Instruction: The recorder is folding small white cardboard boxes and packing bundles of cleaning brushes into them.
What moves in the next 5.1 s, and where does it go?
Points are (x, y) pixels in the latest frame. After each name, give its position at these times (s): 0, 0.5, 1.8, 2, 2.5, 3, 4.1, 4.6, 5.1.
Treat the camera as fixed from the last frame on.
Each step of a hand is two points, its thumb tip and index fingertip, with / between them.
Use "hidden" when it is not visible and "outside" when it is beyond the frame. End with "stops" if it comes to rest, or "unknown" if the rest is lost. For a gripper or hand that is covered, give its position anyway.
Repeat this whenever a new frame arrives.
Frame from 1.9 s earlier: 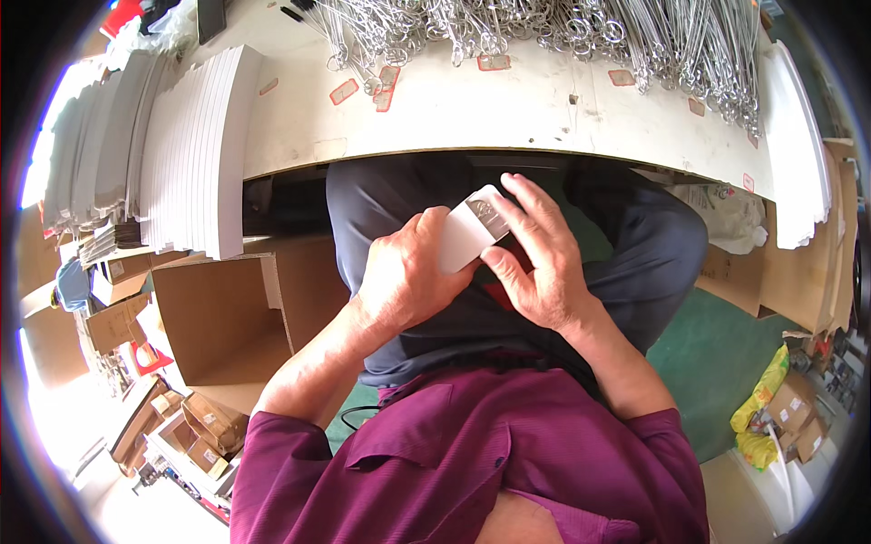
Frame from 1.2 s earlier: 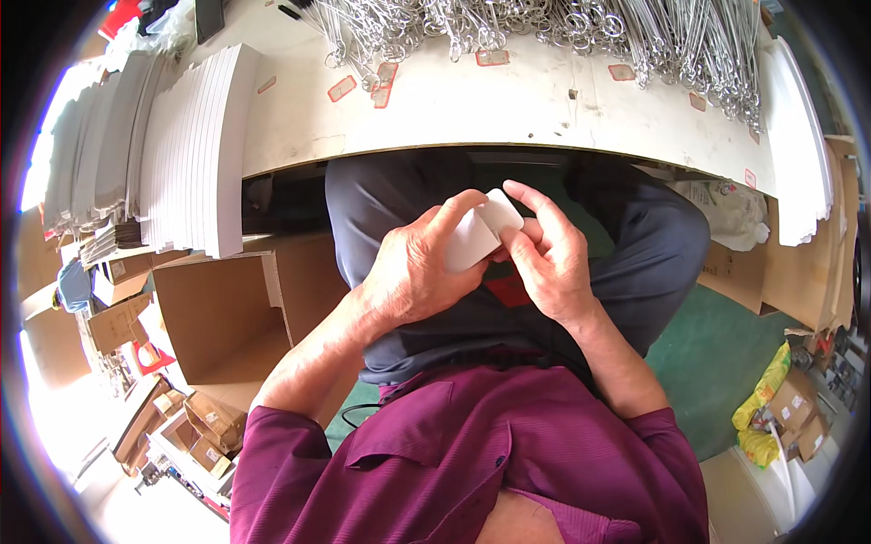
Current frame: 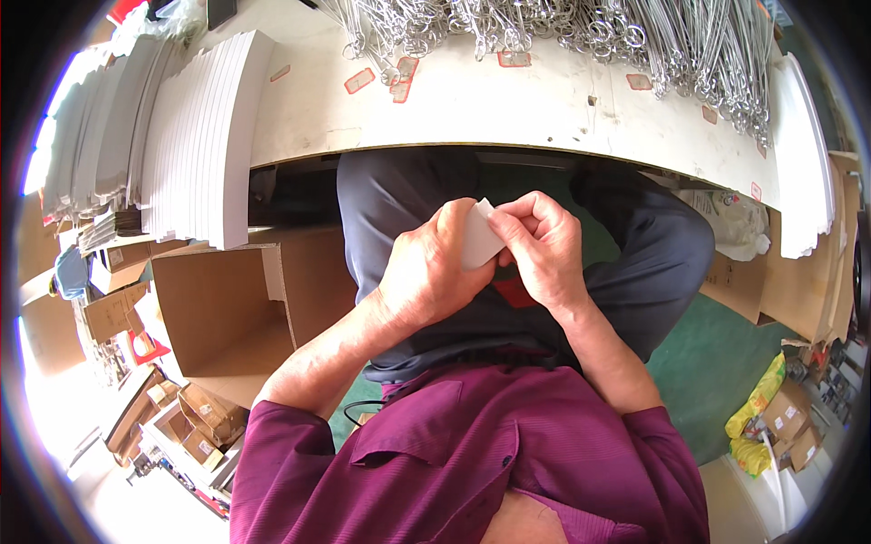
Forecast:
long white cardboard box: (476, 241) (474, 246) (449, 255) (408, 269) (234, 120) (251, 117) stops
long white cardboard box: hidden hidden hidden hidden hidden hidden (781, 152) (788, 155) (651, 44)
left hand: (488, 254)/(469, 203) (488, 260)/(469, 209) (494, 258)/(472, 203) (440, 269)/(431, 246) (269, 92)/(257, 76) (267, 122)/(259, 81) (350, 91)/(344, 70) (350, 92)/(346, 71) (438, 140)/(437, 129)
right hand: (492, 213)/(495, 218) (493, 215)/(497, 224) (489, 224)/(489, 184) (513, 190)/(511, 158) (552, 117)/(549, 108) (550, 125)/(550, 122) (773, 217)/(794, 202) (782, 229)/(803, 217) (724, 200)/(766, 159)

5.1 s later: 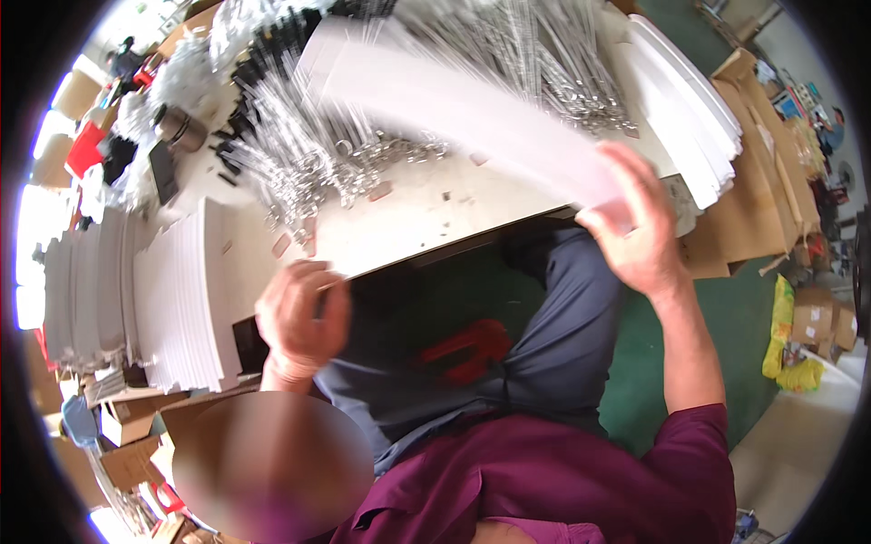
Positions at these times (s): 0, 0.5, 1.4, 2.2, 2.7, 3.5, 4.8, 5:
long white cardboard box: (470, 120) (386, 258) (373, 255) (371, 262) (378, 264) (387, 247) (395, 237) (398, 235)
left hand: (338, 278)/(331, 272) (426, 278)/(422, 212) (410, 261)/(407, 208) (415, 267)/(416, 217) (426, 269)/(425, 222) (409, 271)/(392, 214) (392, 281)/(362, 230) (357, 289)/(319, 241)
right hand: (592, 209)/(604, 150) (465, 268)/(434, 229) (460, 244)/(471, 215) (468, 223)/(460, 235) (454, 269)/(440, 215) (443, 252)/(424, 203) (448, 241)/(431, 200) (478, 231)/(467, 178)

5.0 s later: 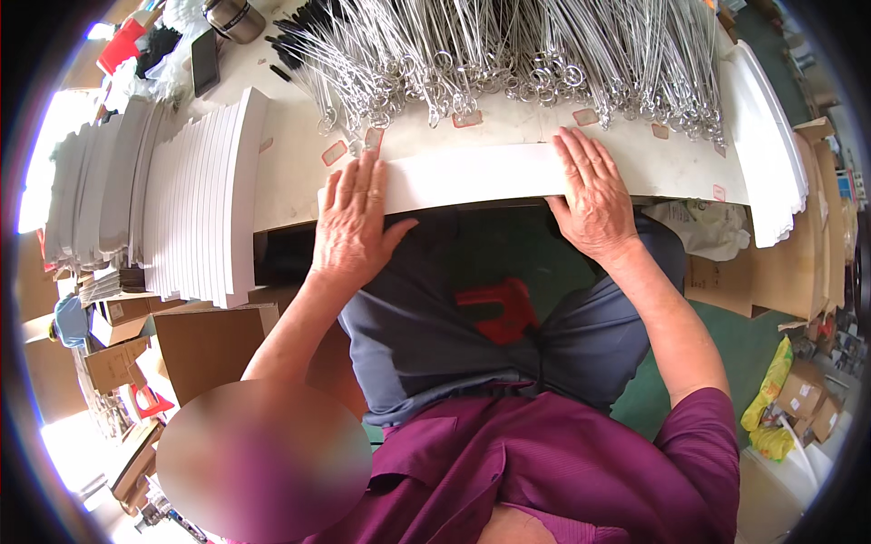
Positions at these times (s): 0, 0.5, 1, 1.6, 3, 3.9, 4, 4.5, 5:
long white cardboard box: (465, 174) (470, 243) (451, 291) (451, 321) (463, 302) (460, 307) (459, 307) (454, 303) (447, 299)
left hand: (407, 221)/(379, 159) (426, 278)/(417, 224) (469, 293)/(453, 242) (491, 302)/(477, 239) (483, 302)/(464, 267) (473, 310)/(460, 269) (473, 310)/(460, 269) (472, 303)/(456, 263) (472, 301)/(454, 268)
right hand: (551, 193)/(558, 136) (575, 216)/(560, 179) (536, 253)/(546, 221) (495, 281)/(485, 283) (484, 271)/(488, 270) (485, 272)/(486, 281) (485, 275)/(482, 273) (465, 297)/(473, 257) (464, 297)/(468, 258)

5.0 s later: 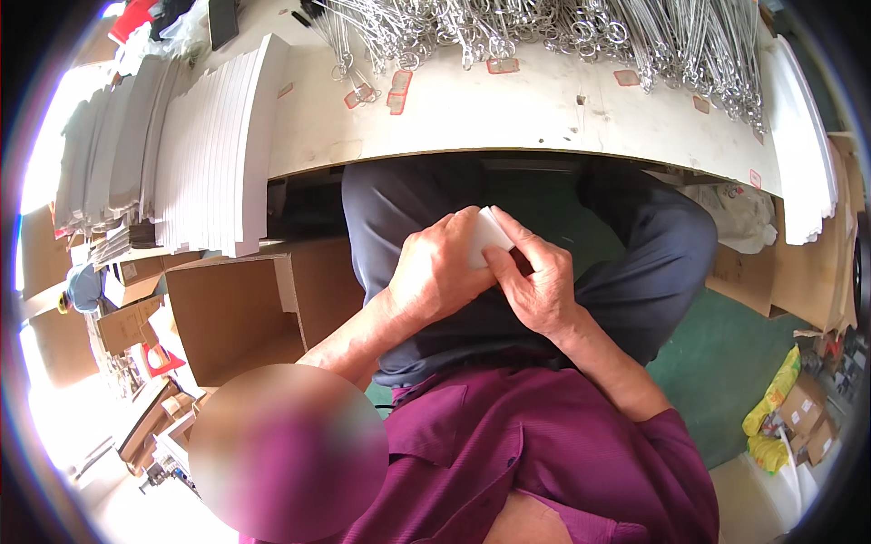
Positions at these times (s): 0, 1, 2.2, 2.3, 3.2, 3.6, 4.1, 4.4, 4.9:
long white cardboard box: (474, 250) (309, 199) (294, 157) stops
black-bristled brush set on a ring: hidden hidden (332, 36) (328, 32) (161, 12) (432, 32) (628, 64) (652, 101) (693, 116)
left hand: (497, 260)/(480, 223) (334, 157)/(294, 147) (340, 43)/(335, 47) (337, 32)/(333, 37) (116, 71)/(134, 58) (454, 190)/(429, 195) (552, 207)/(550, 201) (567, 211)/(565, 213) (573, 180)/(570, 181)
right hand: (489, 253)/(496, 212) (553, 134)/(556, 118) (472, 127)/(466, 113) (418, 117)/(406, 95) (342, 78)/(345, 55) outside/(366, 31) (637, 61)/(584, 55) (674, 89)/(624, 75) (692, 114)/(668, 99)

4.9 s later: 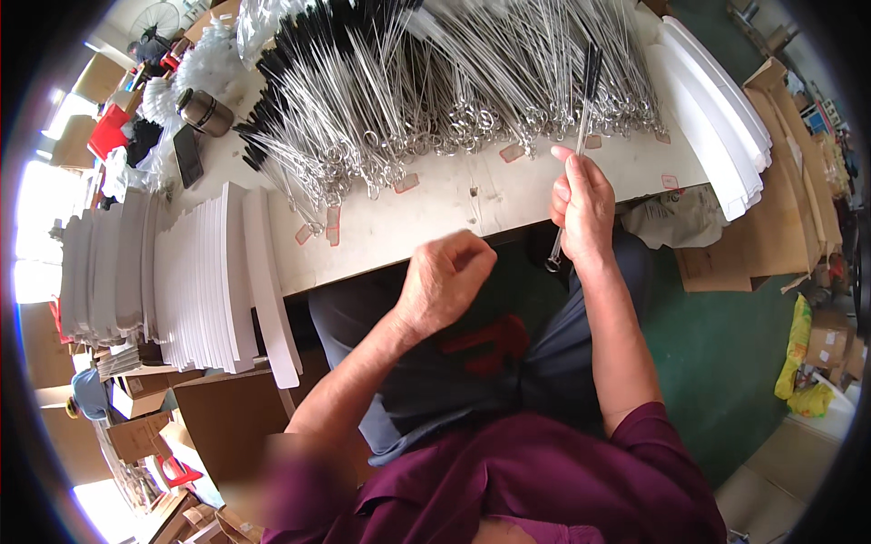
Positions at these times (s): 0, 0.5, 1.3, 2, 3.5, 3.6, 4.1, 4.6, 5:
black-bristled brush set on a ring: (578, 156) (586, 148) (584, 146) (582, 144) (527, 61) (526, 61) (515, 52) (442, 175) (455, 211)
white-bristled brush set on a ring: hidden hidden hidden (497, 84) outside outside (361, 66) (421, 198) (429, 218)
left hand: (485, 260)/(485, 261) (522, 159)/(509, 149) (511, 135)/(506, 135) (527, 142)/(514, 133) outside outside (156, 14)/outside (291, 75)/(320, 84) (342, 128)/(346, 139)
right hand: (575, 156)/(553, 152) (577, 150)/(558, 156) (573, 152)/(554, 159) (572, 153)/(555, 157) (515, 46)/(493, 51) (513, 47)/(492, 53) (511, 39)/(489, 56) (451, 189)/(432, 223) (463, 234)/(445, 254)

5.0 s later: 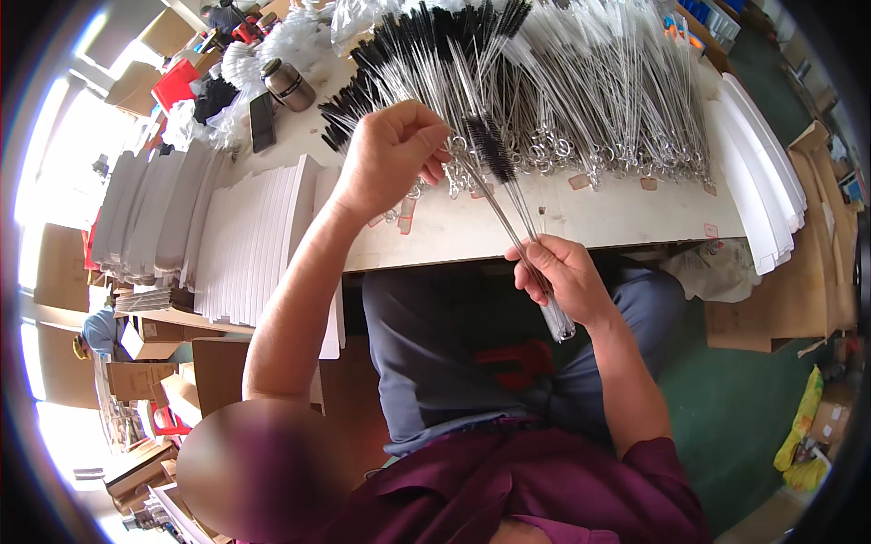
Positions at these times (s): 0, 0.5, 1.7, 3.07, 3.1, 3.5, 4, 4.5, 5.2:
long white cardboard box: (327, 265) (327, 265) (325, 259) (309, 233) (309, 234) (321, 244) (375, 251) (422, 250) (408, 325)
black-bristled brush set on a ring: (524, 224) (513, 246) (509, 265) (475, 333) (475, 332) (470, 315) hidden hidden (499, 295)
white-bristled brush set on a ring: (504, 224) (499, 242) (504, 266) (471, 335) (471, 334) (475, 323) hidden hidden (524, 286)
left hand: (441, 128)/(442, 138) (446, 157)/(442, 158) (357, 268)/(317, 262) (326, 214)/(339, 196) (325, 214)/(340, 196) (341, 224)/(363, 213) (416, 251)/(442, 246) (480, 337)/(483, 292) (461, 329)/(464, 293)
right hand: (528, 246)/(508, 261) (520, 265)/(501, 273) (514, 278)/(501, 273) (492, 342)/(488, 345) (492, 341)/(489, 345) (495, 330)/(495, 340) (453, 325)/(471, 278) (518, 323)/(526, 285) (523, 292)/(549, 255)

